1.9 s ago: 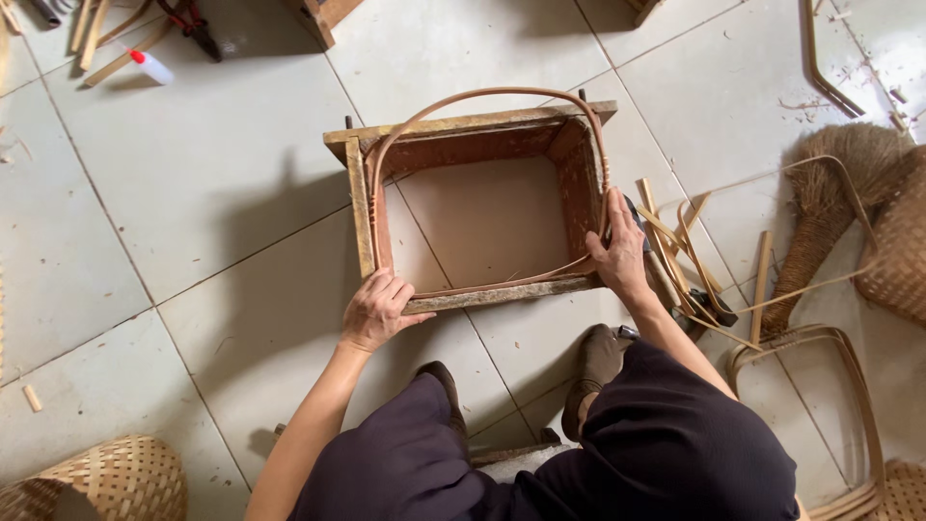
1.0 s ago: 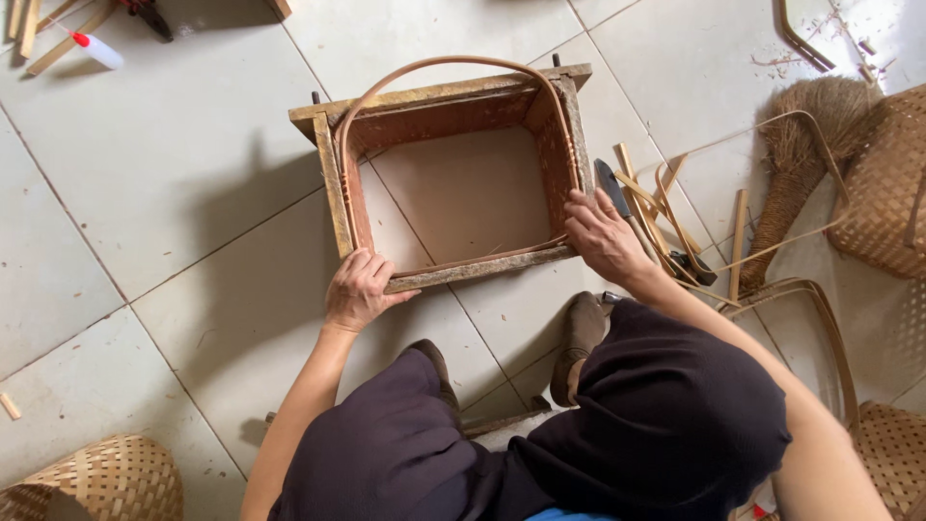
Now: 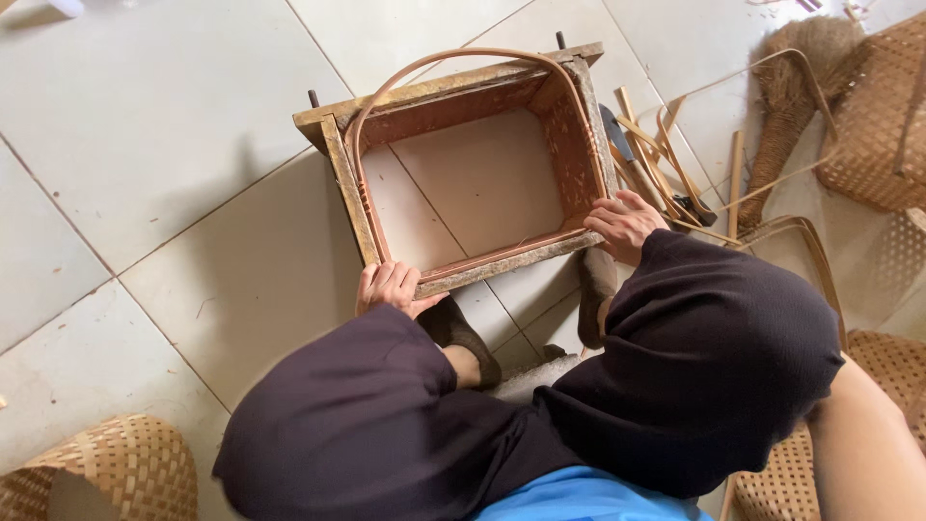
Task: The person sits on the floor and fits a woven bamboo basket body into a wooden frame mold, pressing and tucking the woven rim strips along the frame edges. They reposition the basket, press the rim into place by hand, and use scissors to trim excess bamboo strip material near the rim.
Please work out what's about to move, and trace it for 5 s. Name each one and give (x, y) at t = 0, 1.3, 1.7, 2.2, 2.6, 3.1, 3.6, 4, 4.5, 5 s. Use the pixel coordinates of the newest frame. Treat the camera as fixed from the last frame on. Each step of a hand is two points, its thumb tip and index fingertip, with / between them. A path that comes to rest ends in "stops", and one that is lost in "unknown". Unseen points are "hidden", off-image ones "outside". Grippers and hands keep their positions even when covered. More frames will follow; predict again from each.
bamboo rim hoop: (475, 166) (475, 159) (470, 175) (472, 181) (464, 185) (466, 196) (467, 197) (475, 200) (478, 176) (473, 177)
left hand: (442, 295)/(413, 279) (436, 282)/(408, 268) (339, 156)/(319, 160) (343, 148)/(312, 159) (449, 108)/(445, 106) (474, 134)/(454, 116) (476, 112)/(470, 87) (452, 144)/(455, 106) (432, 300)/(413, 280) (428, 298)/(406, 276)
right hand: (598, 245)/(587, 223) (462, 49)/(440, 24) (463, 80)/(443, 64) (465, 120)/(446, 104) (470, 118)/(458, 91) (590, 88)/(553, 38) (589, 81)/(555, 31) (584, 98)/(564, 46) (662, 132)/(646, 100) (612, 240)/(591, 203)

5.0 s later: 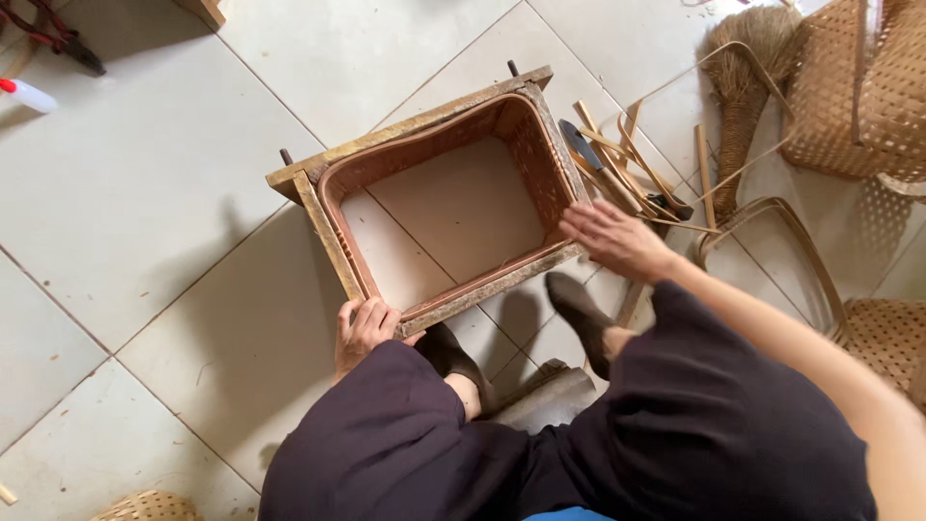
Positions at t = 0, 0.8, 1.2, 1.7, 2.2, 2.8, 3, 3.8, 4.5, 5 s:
wooden frame mold: (438, 207) (442, 237) (434, 235) (420, 207) (392, 230) (376, 203) (382, 201) (429, 183) stops
bamboo rim hoop: hidden hidden hidden hidden hidden (690, 474) (700, 478) (633, 172) (445, 165) (430, 157)
left hand: (419, 332)/(395, 313) (327, 285)/(322, 270) (312, 274)/(305, 258) (271, 290)/(266, 279) (257, 276)/(263, 270) (347, 317)/(353, 299) (356, 315)/(363, 301) (493, 261)/(509, 230) (367, 284)/(361, 272) (395, 306)/(363, 281)
right hand: (589, 250)/(561, 217) (546, 148)/(542, 147) (550, 177)/(548, 168) (555, 160)/(553, 139) (587, 186)/(580, 175) (687, 388)/(692, 390) (626, 439)/(634, 448) (548, 280)/(558, 270) (481, 259)/(457, 257) (466, 246)/(456, 242)

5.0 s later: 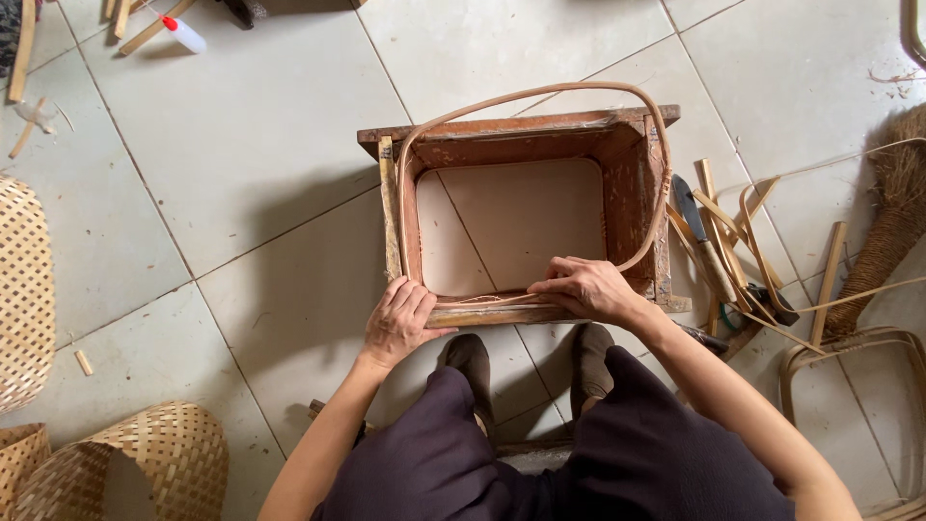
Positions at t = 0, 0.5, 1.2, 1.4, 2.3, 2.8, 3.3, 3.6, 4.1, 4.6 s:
wooden frame mold: (524, 220) (516, 220) (509, 220) (510, 225) (501, 250) stops
bamboo rim hoop: (532, 195) (523, 202) (516, 205) (518, 205) (511, 235) (513, 239) (516, 249) (518, 250) (523, 256) (510, 257)
left hand: (452, 331)/(429, 298) (455, 336)/(427, 309) (449, 332)/(432, 305) (454, 332)/(433, 306) (473, 355)/(441, 337) (470, 368)/(442, 349) (436, 317)/(415, 314) (397, 237)/(378, 235) (401, 236)/(373, 239) (512, 183)/(508, 179)
right hand: (541, 299)/(531, 289) (638, 254)/(672, 199) (640, 263)/(657, 217) (636, 292)/(639, 261) (633, 335)/(648, 319) (701, 336)/(671, 314) (520, 161)/(511, 153) (521, 170)/(511, 162) (528, 200)/(518, 192) (542, 201)/(532, 174)

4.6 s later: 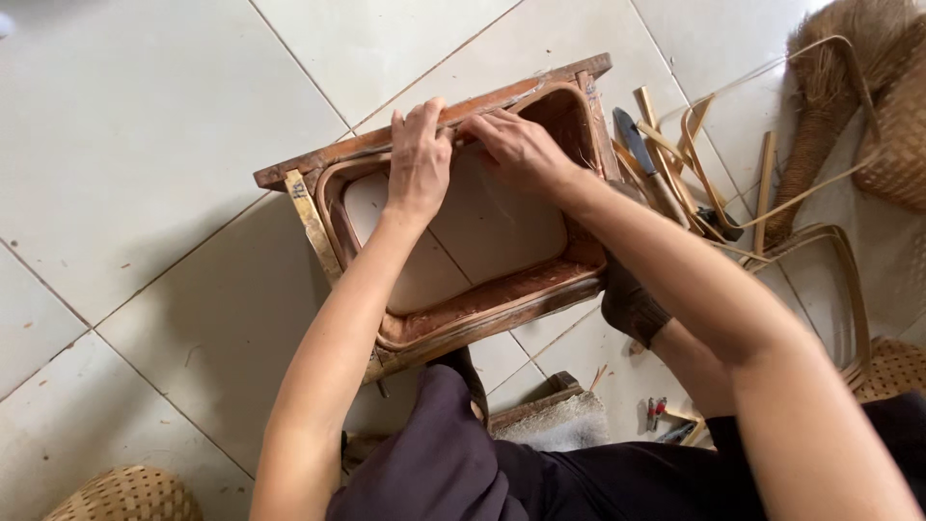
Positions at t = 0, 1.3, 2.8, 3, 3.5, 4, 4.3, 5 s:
wooden frame mold: (449, 217) (450, 229) (465, 202) (465, 202) (465, 202) (465, 202) (465, 202) (466, 211)
left hand: (447, 135)/(442, 131) (465, 154)/(453, 148) (481, 172)/(457, 118) (499, 291)/(489, 268) (512, 335)/(494, 289) (494, 344)/(494, 300) (486, 346)/(477, 300) (498, 338)/(491, 302)
right hand: (484, 150)/(468, 121) (667, 266)/(622, 233) (498, 318)/(487, 294) (588, 293)/(573, 277) (588, 300)/(572, 279) (538, 320)/(509, 296) (537, 318)/(509, 296) (481, 214)/(446, 171)

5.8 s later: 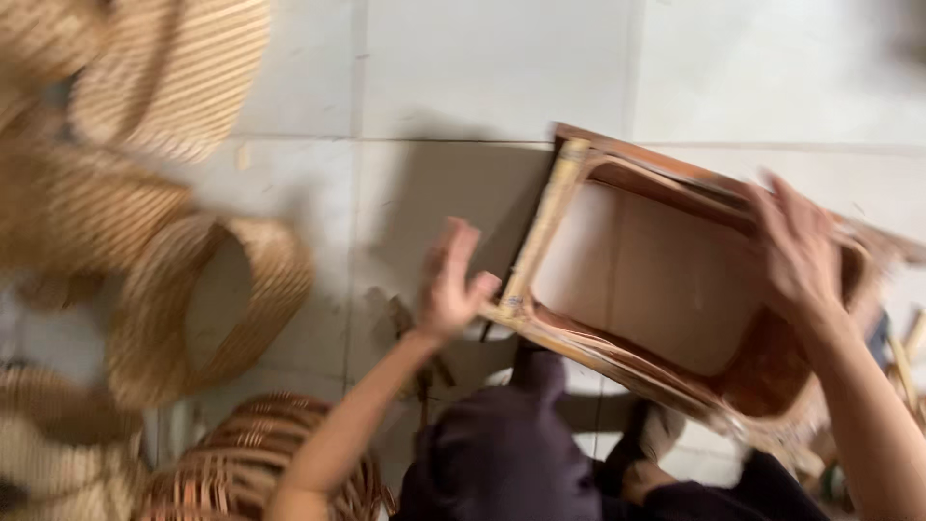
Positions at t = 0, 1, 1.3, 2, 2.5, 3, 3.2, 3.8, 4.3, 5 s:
woven bamboo basket body: (207, 307) (753, 140) (752, 272) (712, 296) (712, 295) (716, 295) (724, 239) (664, 318) (716, 331) (671, 303)
left hand: (487, 279)/(464, 233) (673, 291)/(699, 292) (660, 367)/(701, 372) (671, 223)/(713, 197) (677, 233)/(701, 217) (684, 231)/(713, 210) (541, 241)/(484, 141) (472, 252)/(476, 201) (571, 309)/(574, 247) (611, 280)/(576, 233)

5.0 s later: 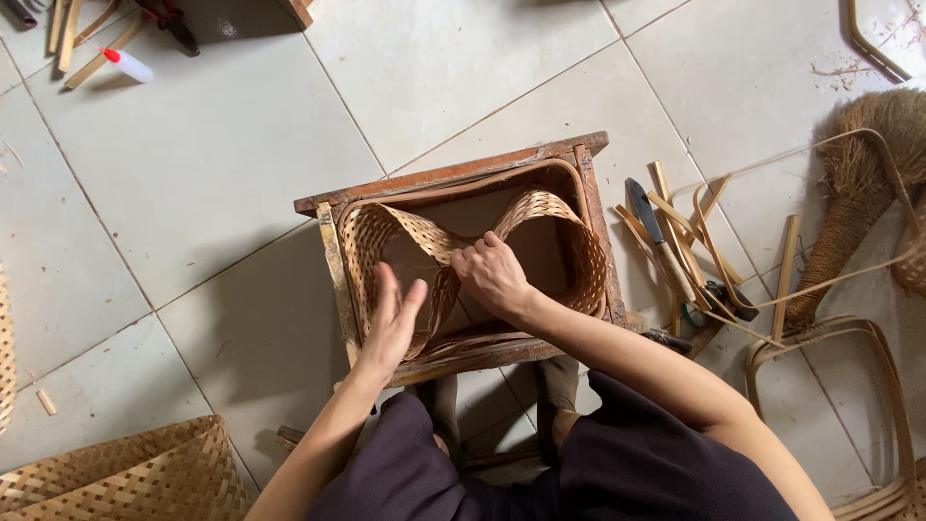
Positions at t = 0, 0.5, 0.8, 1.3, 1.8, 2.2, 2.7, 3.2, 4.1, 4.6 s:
left hand: (413, 282)/(376, 262) (381, 305)/(352, 278) (403, 306)/(369, 276) (400, 302)/(352, 262) (408, 298)/(362, 262) (411, 299)/(367, 261) (444, 308)/(407, 250) (441, 258)/(445, 245) (464, 262)/(467, 260) (494, 310)/(492, 292)
right hand: (469, 265)/(469, 258) (471, 262)/(469, 254) (476, 255)/(476, 251) (480, 249)/(478, 246) (483, 249)/(486, 250) (467, 260)/(467, 252) (469, 257)/(467, 247) (576, 267)/(594, 215) (580, 260)/(580, 235) (568, 251)/(573, 223)

